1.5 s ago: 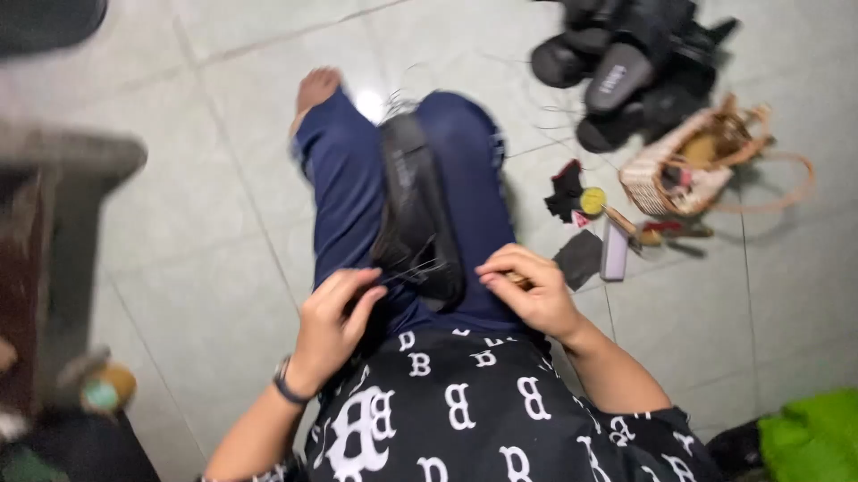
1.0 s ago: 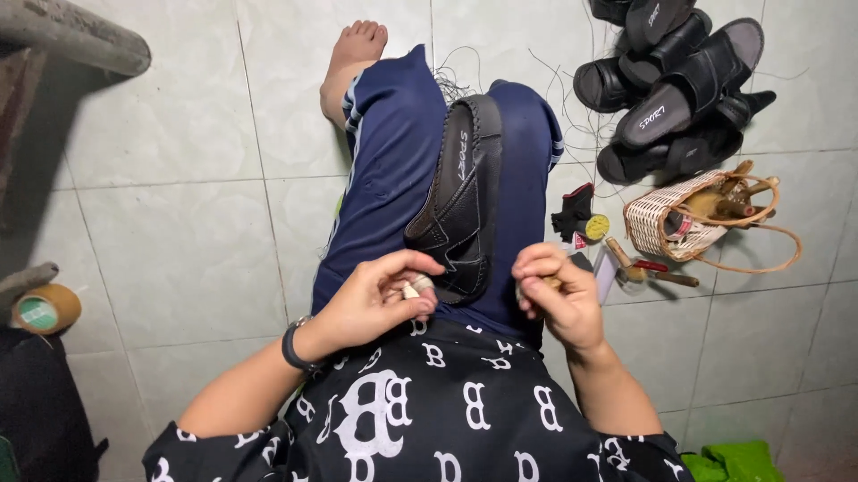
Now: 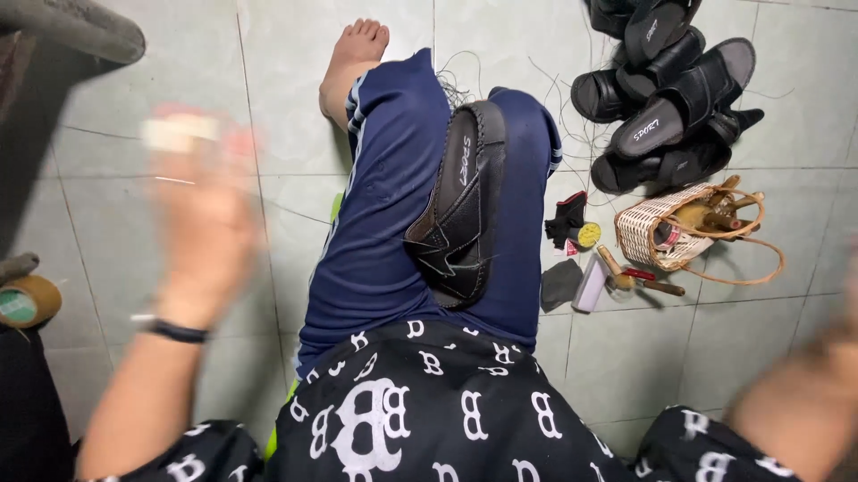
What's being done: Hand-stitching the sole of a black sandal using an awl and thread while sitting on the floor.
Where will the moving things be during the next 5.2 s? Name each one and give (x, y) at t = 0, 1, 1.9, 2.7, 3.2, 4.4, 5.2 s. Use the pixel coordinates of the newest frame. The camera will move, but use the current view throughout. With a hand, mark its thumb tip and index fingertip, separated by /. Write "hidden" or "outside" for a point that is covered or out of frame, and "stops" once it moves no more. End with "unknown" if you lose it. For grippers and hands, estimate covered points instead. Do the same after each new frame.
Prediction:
black sandal: (463, 204) (463, 204) (483, 197) (477, 193) (479, 197) (486, 203) (486, 203)
wooden-handled awl: hidden hidden (495, 256) (499, 256) (502, 256) (543, 291) (576, 281)
black stitching thread: (298, 214) (496, 268) hidden hidden hidden (463, 268) (325, 172)
left hand: (249, 165)/(251, 127) (301, 188)/(320, 182) (484, 276)/(472, 241) (465, 272)/(472, 240) (467, 262)/(476, 225) (446, 251)/(450, 216) (264, 145)/(258, 152)
right hand: (629, 253)/(643, 229) (524, 276)/(508, 256) (508, 266)/(501, 249) (567, 272)/(527, 242) (533, 264)/(504, 250) (524, 293)/(511, 283) (626, 250)/(623, 245)

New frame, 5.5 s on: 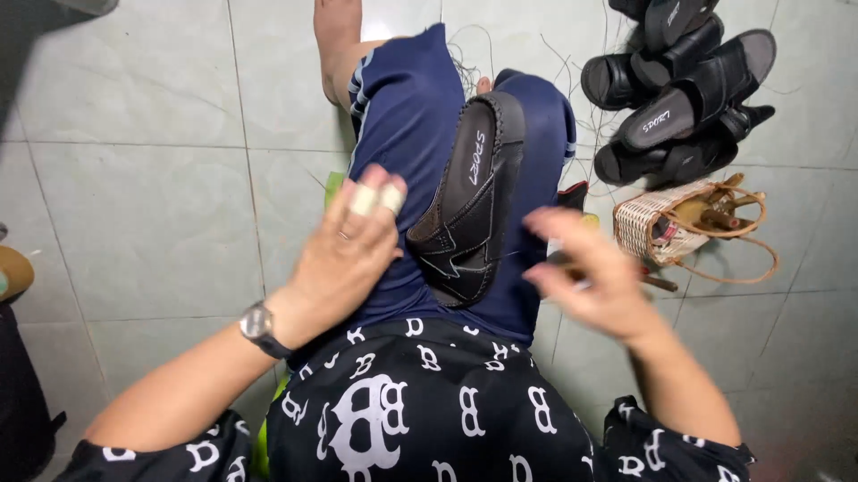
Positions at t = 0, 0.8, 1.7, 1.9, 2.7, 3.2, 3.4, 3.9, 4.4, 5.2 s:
wooden-handled awl: (571, 272) hidden (472, 245) (481, 251) (521, 274) (549, 291) (563, 289) hidden hidden hidden
black stitching thread: (309, 187) (372, 225) hidden hidden hidden (473, 269) (485, 265) (398, 236) (301, 203) (359, 216)
left hand: (399, 239)/(391, 216) (298, 202)/(322, 197) (464, 216)/(484, 202) (466, 233)/(470, 221) (459, 260)/(474, 240) (433, 255)/(443, 218) (410, 252)/(437, 219) (482, 309)/(497, 248) (261, 178)/(265, 136) (463, 276)/(479, 249)
right hand: (532, 273)/(536, 222) (557, 294)/(535, 273) (506, 257)/(474, 235) (505, 257)/(470, 233) (513, 259)/(487, 239) (518, 293)/(507, 286) (527, 295)/(522, 276) (491, 276)/(484, 269) unknown

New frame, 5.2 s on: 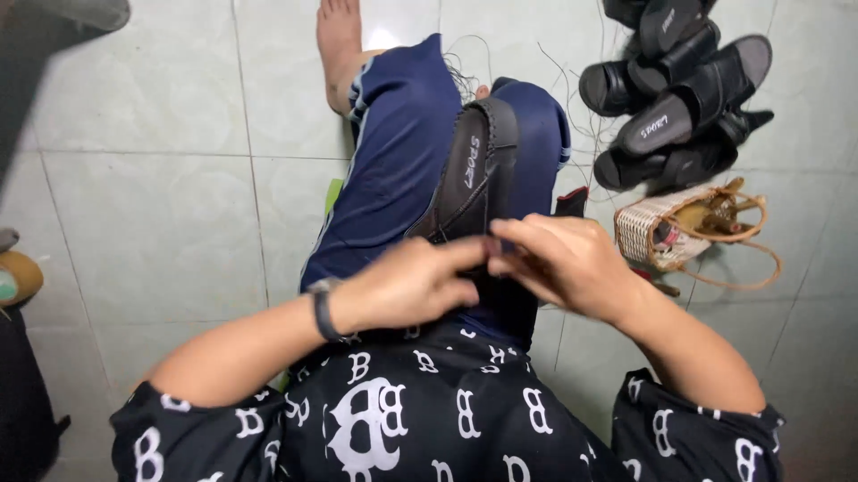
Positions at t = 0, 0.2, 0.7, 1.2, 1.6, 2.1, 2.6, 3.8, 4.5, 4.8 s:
black sandal: (473, 190) (473, 190) (471, 181) (474, 185) (484, 183) (482, 190) (480, 196) (487, 210) (483, 204) (483, 204)
wooden-handled awl: hidden (548, 256) hidden hidden hidden (497, 237) hidden (517, 253) (512, 245) (510, 242)
black stitching thread: (361, 218) (375, 222) hidden hidden hidden hidden (487, 247) (511, 272) (316, 253) (258, 247)
left hand: (463, 285)/(480, 257) (304, 190)/(323, 197) (457, 224)/(482, 186) (477, 223)/(485, 211) (488, 264)/(475, 260) (471, 256)/(477, 234) (433, 237)/(437, 199) (443, 264)/(429, 270) (413, 266)/(417, 274) (200, 225)/(192, 240)
right hand: (505, 261)/(493, 226) (533, 279)/(517, 259) (534, 258)/(502, 229) (516, 255)/(485, 227) (521, 238)/(489, 212) (519, 249)/(501, 233) (537, 276)/(524, 272) (528, 255)/(514, 228) (552, 301)/(562, 242) (542, 247)/(519, 235)

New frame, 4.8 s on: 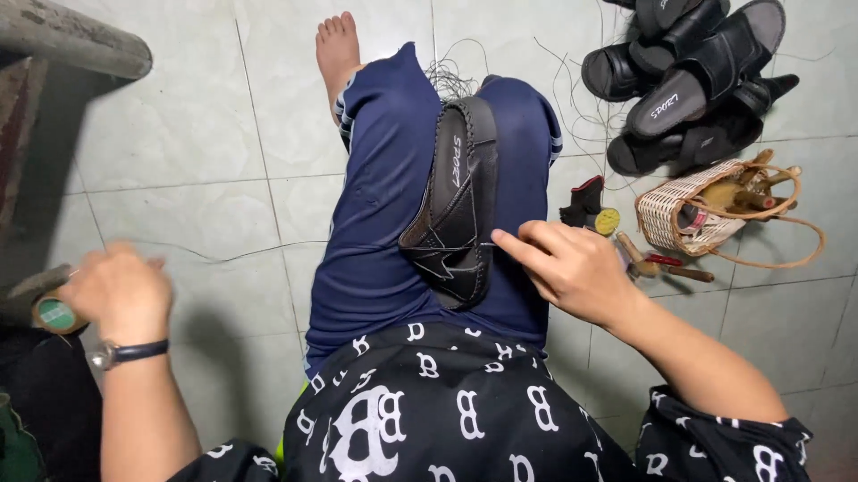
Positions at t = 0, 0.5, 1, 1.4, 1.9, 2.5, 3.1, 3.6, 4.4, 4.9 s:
wooden-handled awl: (491, 244) (484, 247) (478, 250) (476, 246) (474, 242) (534, 266) (538, 266) (543, 266) (538, 256) (535, 251)
black stitching thread: (248, 253) hidden hidden hidden (454, 248) (460, 245) (457, 268) (379, 276) (348, 255) (387, 244)
left hand: (189, 232)/(183, 247) (444, 215)/(474, 178) (461, 233)/(466, 218) (455, 272)/(449, 271) (451, 253)/(447, 233) (427, 259)/(417, 210) (439, 310)/(441, 249) (356, 261)/(341, 271) (294, 266)/(279, 278) (347, 243)/(331, 216)
right hand: (524, 248)/(500, 236) (515, 250)/(485, 227) (500, 251)/(493, 240) (494, 244)/(487, 234) (496, 247)/(481, 235) (509, 266)/(502, 262) (482, 273)/(477, 273) (518, 287)/(513, 282) (636, 266)/(633, 260) (504, 253)/(505, 249)

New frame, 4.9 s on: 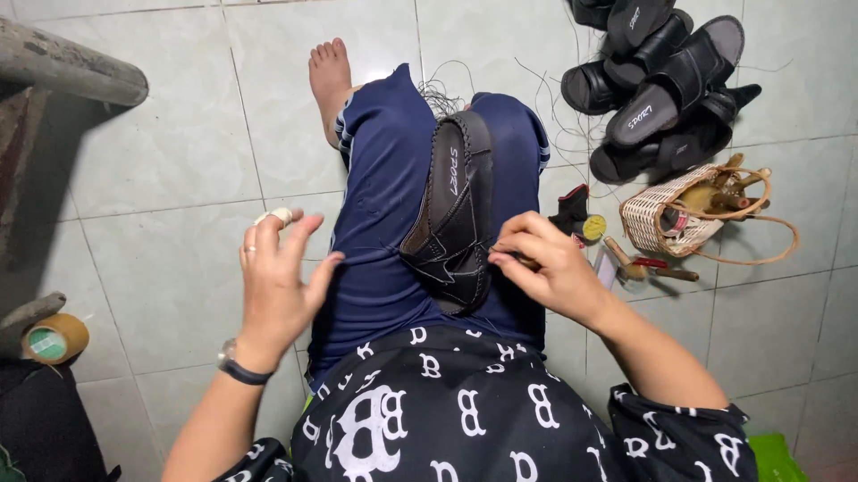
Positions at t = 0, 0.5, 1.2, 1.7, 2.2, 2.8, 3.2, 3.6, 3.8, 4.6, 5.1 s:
black sandal: (453, 214) (447, 205) (447, 207) (454, 203) (460, 199) (477, 211) (477, 211) (477, 211) (477, 211) (453, 215) (440, 246)
wooden-handled awl: (526, 260) (534, 252) (527, 267) (522, 277) (533, 270) (547, 262) (556, 256) (558, 263) (559, 267) (562, 279) (580, 234)
black stitching thread: (382, 254) (491, 243) (486, 252) (483, 258) (465, 262) (330, 274) (425, 274) (499, 275) (477, 282) hidden hidden
left hand: (343, 254)/(328, 227) (470, 275)/(443, 262) (446, 265)/(439, 247) (470, 270)/(448, 251) (461, 285)/(456, 281) (301, 237)/(299, 241) (421, 266)/(401, 256) (474, 279)/(476, 298) (418, 194)/(430, 215) (463, 248)/(444, 259) (430, 247)/(427, 220)
right hand: (495, 262)/(496, 258) (491, 274)/(503, 254) (544, 388)/(523, 380) (488, 269)/(489, 264) (476, 264)/(468, 255) outside (536, 258)/(530, 210) (517, 239)/(495, 215) (503, 245)/(486, 219) (475, 303)/(468, 262) (525, 299)/(509, 270)

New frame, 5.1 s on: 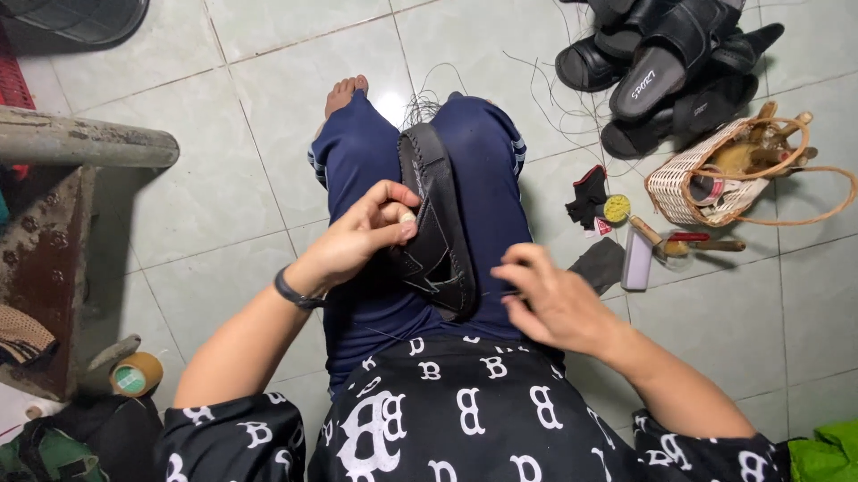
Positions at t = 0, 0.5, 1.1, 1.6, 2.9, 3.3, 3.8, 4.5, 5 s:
black sandal: (437, 222) (418, 243) (418, 243) (480, 190) (490, 187) (521, 229) (507, 216) (495, 229) (503, 226)
wooden-handled awl: (598, 225) (624, 192) (636, 186) (553, 240) hidden hidden hidden hidden hidden
left hand: (413, 232)/(416, 200) (228, 231)/(223, 196) (358, 262)/(322, 207) (483, 248)/(466, 193) (426, 309)/(427, 256) (440, 303)/(454, 296) (427, 300)/(439, 289) (408, 317)/(430, 297) (407, 318)/(434, 294)
right hand: (510, 299)/(495, 267) (620, 195)/(626, 176) (644, 201)/(644, 189) (549, 250)/(518, 225) (485, 258)/(473, 239) (489, 276)/(482, 266) (490, 271)/(478, 258) (490, 284)/(467, 265) (496, 283)/(470, 264)

